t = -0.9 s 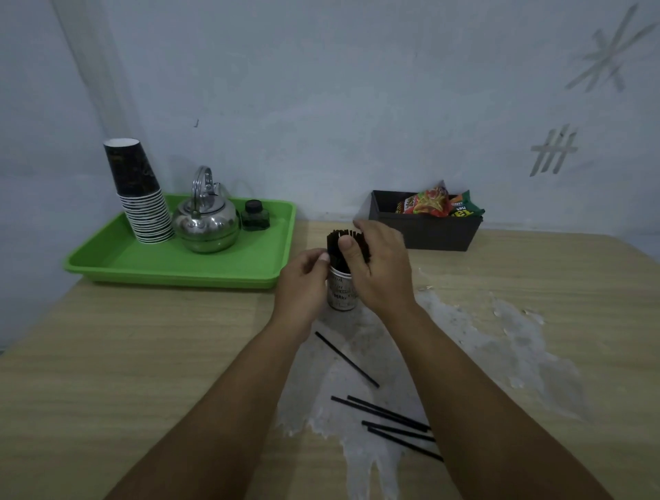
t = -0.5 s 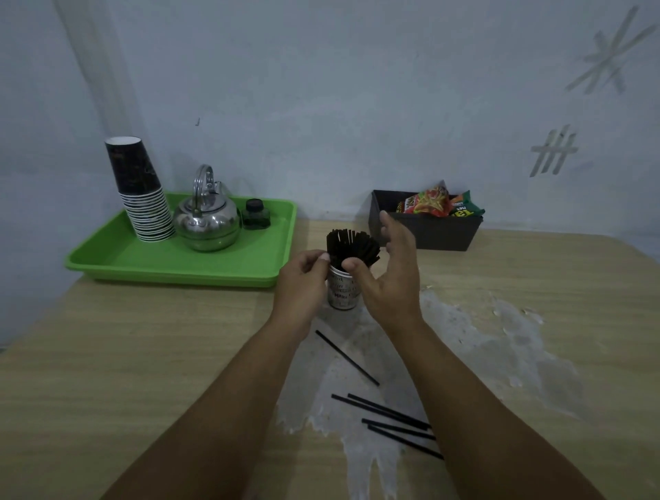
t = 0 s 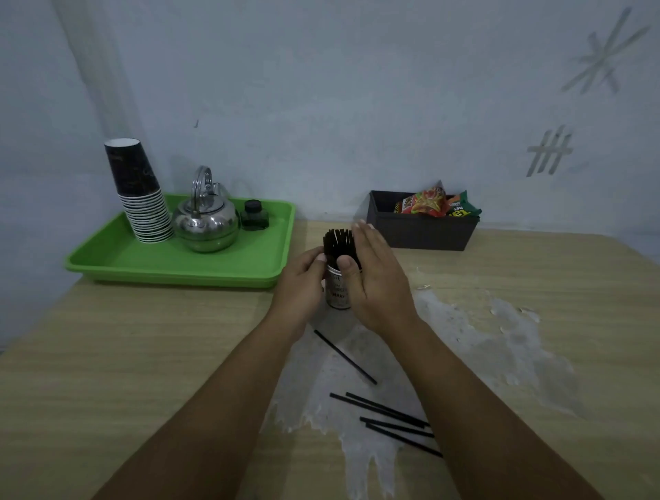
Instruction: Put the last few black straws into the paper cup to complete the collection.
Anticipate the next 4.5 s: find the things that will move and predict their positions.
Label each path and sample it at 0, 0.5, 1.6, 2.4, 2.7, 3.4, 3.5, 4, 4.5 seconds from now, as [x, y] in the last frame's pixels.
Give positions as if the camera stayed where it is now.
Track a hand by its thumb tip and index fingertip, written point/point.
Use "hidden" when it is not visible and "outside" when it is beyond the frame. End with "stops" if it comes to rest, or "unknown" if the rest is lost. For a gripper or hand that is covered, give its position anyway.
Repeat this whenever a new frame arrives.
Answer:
small bunch of black straws: [393, 422] [393, 422] [393, 422] [382, 406] [437, 342] [440, 374] [435, 374] [428, 332] [393, 354]
single black straw: [345, 357] [345, 357] [345, 357] [346, 353] [352, 357] [361, 337] [356, 324] [339, 339] [382, 328]
single black straw: hidden [422, 383] [422, 383] [422, 383] [422, 383] [424, 388] [423, 387] [404, 337] [371, 326]
left hand: [322, 254]/[339, 245] [324, 256]/[335, 247] [338, 358]/[345, 349] [317, 341]/[323, 330] [343, 352]/[358, 335] [358, 344]/[364, 347] [354, 335]/[366, 327] [349, 327]/[362, 322] [363, 313]/[371, 310]
right hand: [343, 254]/[356, 226] [351, 247]/[370, 205] [389, 432]/[388, 402] [405, 408]/[409, 422] [455, 374]/[437, 349] [438, 383]/[446, 396] [435, 383]/[447, 392] [417, 344]/[402, 339] [378, 342]/[361, 332]

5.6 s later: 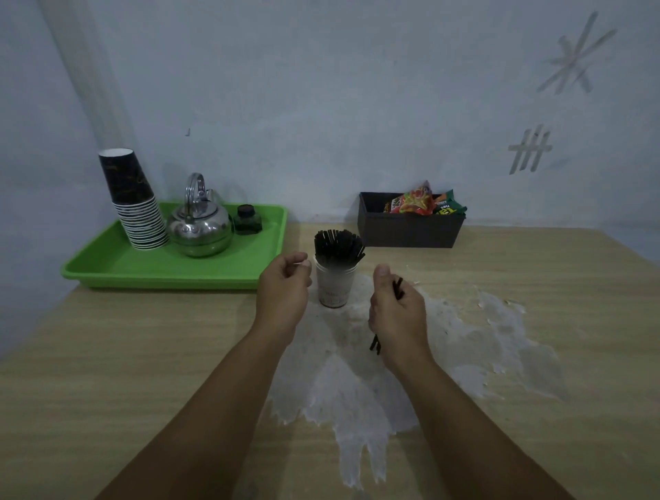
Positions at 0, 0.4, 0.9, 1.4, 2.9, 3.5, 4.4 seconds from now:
paper cup of black straws: [335, 274] [335, 274] [337, 277] [337, 274] [335, 275] [326, 236] [323, 213]
small bunch of black straws: [388, 312] [370, 270] [375, 237] [368, 234] hidden hidden hidden
left hand: [306, 261]/[308, 255] [321, 276]/[314, 234] [324, 267]/[331, 239] [343, 289]/[340, 247] [299, 288]/[304, 266] [285, 284]/[281, 261] [289, 288]/[285, 266]
right hand: [382, 263]/[381, 301] [437, 203]/[405, 242] [401, 194]/[365, 232] [374, 201]/[350, 234] [327, 302]/[344, 264] [312, 255]/[335, 247] [319, 242]/[341, 226]

